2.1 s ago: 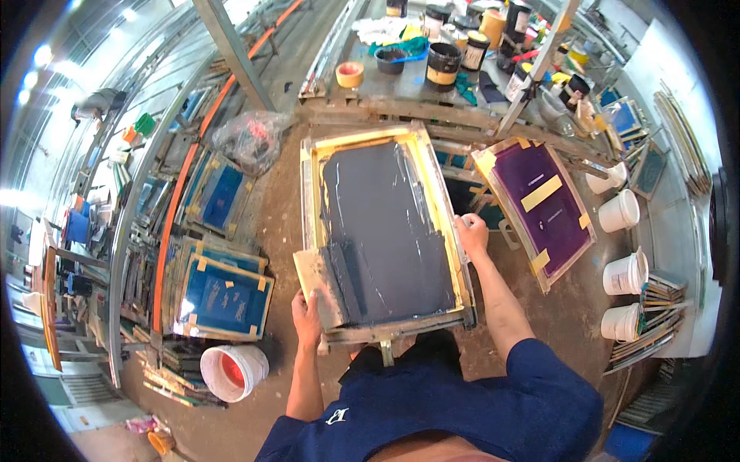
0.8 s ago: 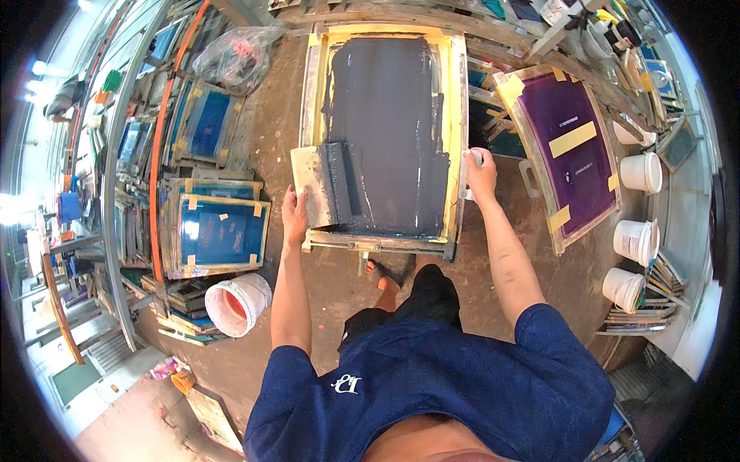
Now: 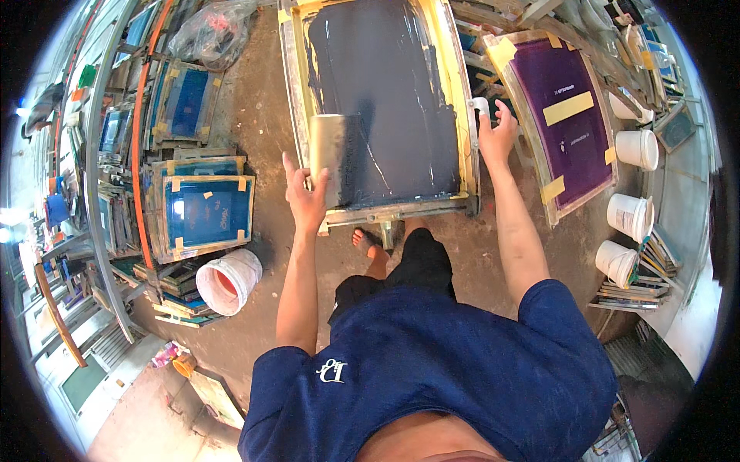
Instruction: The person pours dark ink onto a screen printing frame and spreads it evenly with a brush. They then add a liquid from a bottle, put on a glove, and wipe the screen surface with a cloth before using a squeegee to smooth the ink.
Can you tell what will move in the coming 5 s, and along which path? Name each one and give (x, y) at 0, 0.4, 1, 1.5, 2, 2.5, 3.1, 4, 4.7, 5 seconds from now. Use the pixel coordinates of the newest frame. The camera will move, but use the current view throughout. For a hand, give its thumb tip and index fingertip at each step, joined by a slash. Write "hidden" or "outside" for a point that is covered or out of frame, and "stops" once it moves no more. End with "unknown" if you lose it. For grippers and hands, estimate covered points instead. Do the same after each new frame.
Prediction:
wooden-handled squeegee: (333, 159) (410, 186) (422, 172) (402, 182) (431, 166) (434, 161) (427, 182) (443, 162) (373, 167) (385, 155)
dark ink cup with blue spatula: outside outside outside outside outside outside outside outside (255, 126) (257, 162)
left hand: (325, 173)/(316, 173) (389, 204)/(380, 194) (323, 218)/(318, 219) (361, 214)/(364, 226) (342, 215)/(340, 208) (299, 121)/(299, 118) outside outside (211, 167)/(223, 138) (234, 198)/(244, 165)
right hand: (482, 114)/(491, 107) (425, 185)/(414, 195) (452, 189)/(449, 183) (448, 187)/(437, 182) (432, 178)/(432, 172) (431, 178)/(437, 174) (414, 198)/(425, 201) (433, 177)/(444, 171) (402, 194)/(393, 173) (415, 176)/(406, 155)

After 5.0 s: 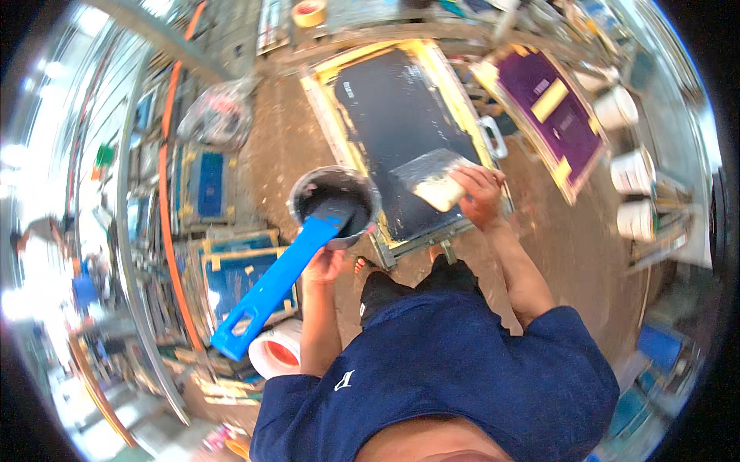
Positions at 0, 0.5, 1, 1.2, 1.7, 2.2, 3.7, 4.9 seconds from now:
wooden-handled squeegee: (437, 180) (448, 144) (423, 139) (408, 116) (354, 76) (401, 120) (421, 96) (413, 122)
dark ink cup with blue spatula: (334, 207) (360, 189) (364, 233) (363, 243) (362, 268) (340, 218) (367, 136) (359, 189)
left hand: (318, 242)/(319, 213) (334, 226)/(342, 185) (331, 268)/(341, 225) (338, 280)/(345, 236) (344, 306)/(349, 266) (321, 249)/(328, 216) (332, 168)/(349, 135) (333, 218)/(342, 188)
right hand: (463, 191)/(454, 175) (469, 155)/(466, 140) (442, 142)/(439, 134) (423, 119)/(418, 108) (356, 74)/(349, 74) (407, 118)/(392, 120) (440, 94)/(430, 82) (419, 117)/(412, 114)

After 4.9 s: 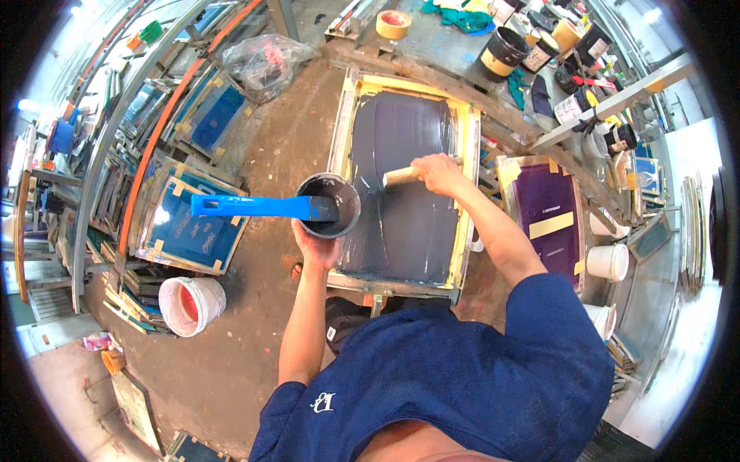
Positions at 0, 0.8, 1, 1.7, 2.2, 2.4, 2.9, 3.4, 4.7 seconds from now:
wooden-handled squeegee: (416, 173) (481, 148) (492, 169) (411, 172) (405, 217) (417, 208) (476, 166) (462, 191) (416, 225)
dark ink cup with blue spatula: (327, 206) (401, 153) (407, 149) (324, 192) (316, 212) (324, 203) (381, 184) (397, 171) (323, 220)
left hand: (291, 216)/(316, 195) (366, 150)/(394, 143) (371, 149)/(402, 141) (282, 202)/(311, 174) (281, 220)/(305, 193) (289, 208)/(313, 186) (348, 181)/(370, 172) (354, 175)/(391, 162) (284, 229)/(308, 206)
right hand: (424, 172)/(420, 166) (481, 169)/(485, 152) (482, 175)/(487, 161) (414, 174)/(407, 168) (414, 219)/(405, 212) (432, 216)/(429, 206) (476, 189)/(482, 169) (466, 198)/(472, 184) (435, 226)/(426, 217)

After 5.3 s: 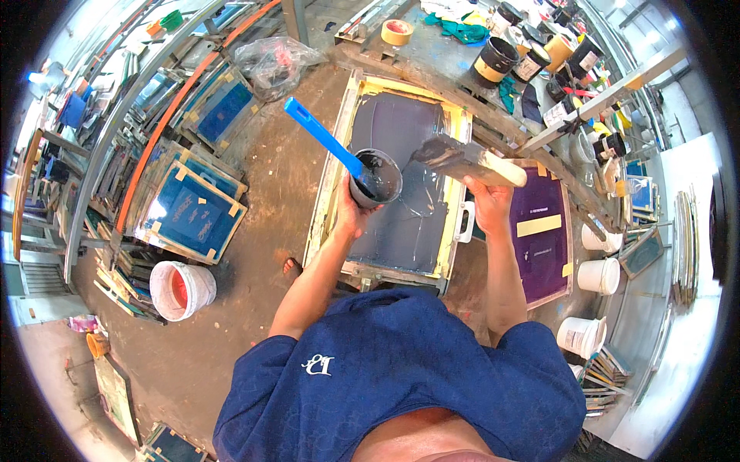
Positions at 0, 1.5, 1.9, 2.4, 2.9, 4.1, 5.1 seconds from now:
wooden-handled squeegee: (468, 162) (417, 107) (423, 95) (420, 149) (405, 225) (401, 117) (382, 180)
dark ink cup with blue spatula: (375, 178) (289, 235) (280, 232) (281, 248) (277, 286) (257, 251) (290, 305)
left hand: (342, 174)/(364, 169) (261, 243)/(284, 212) (254, 229)/(277, 204) (253, 245)/(277, 216) (241, 289)/(268, 259) (225, 253)/(243, 217) (264, 309)/(276, 267)
right hand: (466, 180)/(471, 162) (424, 110)/(419, 103) (431, 103)/(426, 93) (427, 156)/(427, 147) (411, 232)/(414, 223) (410, 123)/(408, 120) (388, 185)/(383, 178)

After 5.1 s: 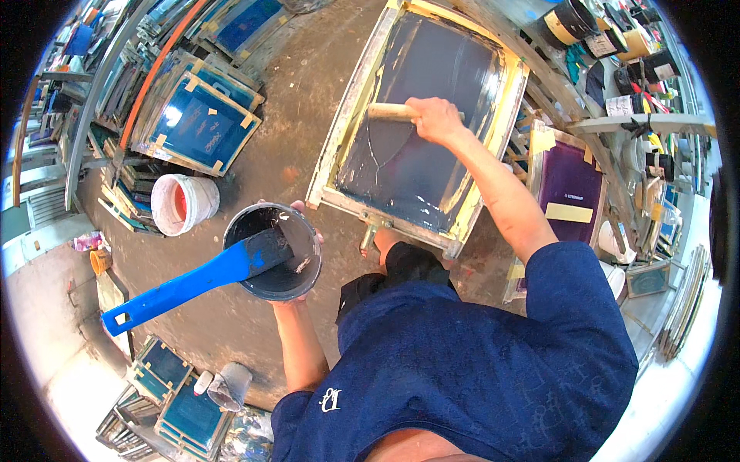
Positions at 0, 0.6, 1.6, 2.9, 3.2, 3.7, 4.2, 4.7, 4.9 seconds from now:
wooden-handled squeegee: (410, 113) (399, 195) (402, 180) (522, 187) (500, 192) (446, 159) (410, 180) (414, 190) (422, 181)
dark ink cup with blue spatula: (272, 252) (277, 302) (300, 224) (417, 151) (408, 160) (353, 187) (302, 214) (306, 206) (309, 201)
left hand: (241, 254)/(261, 205) (243, 317)/(264, 264) (267, 250)/(280, 214) (369, 160)/(411, 135) (358, 169)/(402, 141) (296, 207)/(336, 161) (260, 243)/(292, 194) (267, 234)/(303, 187) (270, 227)/(308, 183)
right hand: (416, 120)/(412, 112) (410, 199)/(408, 188) (403, 183)/(405, 175) (516, 193)/(532, 182) (499, 191)/(510, 183) (467, 161)/(460, 148) (416, 186)/(414, 168) (418, 189)/(415, 177) (428, 175)/(420, 165)

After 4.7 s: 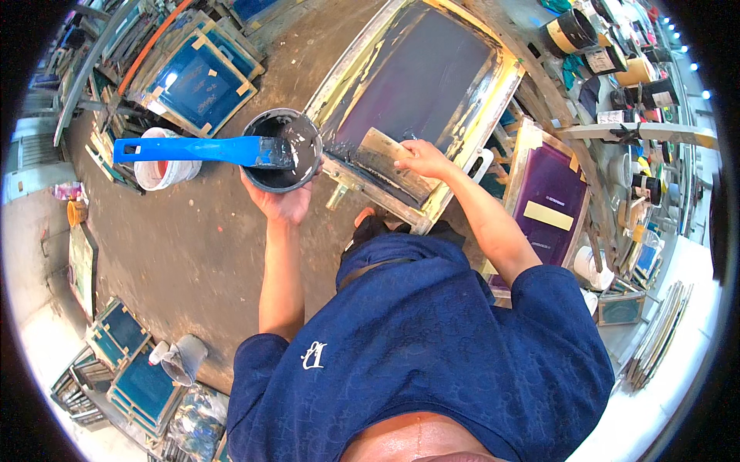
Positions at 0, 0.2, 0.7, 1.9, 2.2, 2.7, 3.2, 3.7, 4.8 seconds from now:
wooden-handled squeegee: (393, 166) (402, 156) (463, 94) (457, 105) (419, 102) (377, 155) (455, 97) (497, 116) (356, 148)
dark ink cup with blue spatula: (281, 150) (285, 147) (344, 118) (377, 98) (327, 111) (277, 156) (345, 124) (402, 101) (246, 169)
left hand: (237, 170)/(282, 132) (242, 165)/(288, 131) (305, 112)/(333, 99) (319, 100)/(375, 80) (267, 122)/(314, 88) (234, 175)/(272, 137) (302, 125)/(332, 109) (352, 97)/(396, 85) (210, 194)/(244, 148)
right hand: (397, 165)/(396, 154) (409, 150)/(403, 141) (479, 115)/(482, 93) (475, 111)/(476, 96) (440, 111)/(432, 99) (390, 163)/(384, 149) (465, 118)/(471, 97) (485, 125)/(502, 104) (362, 148)/(368, 137)

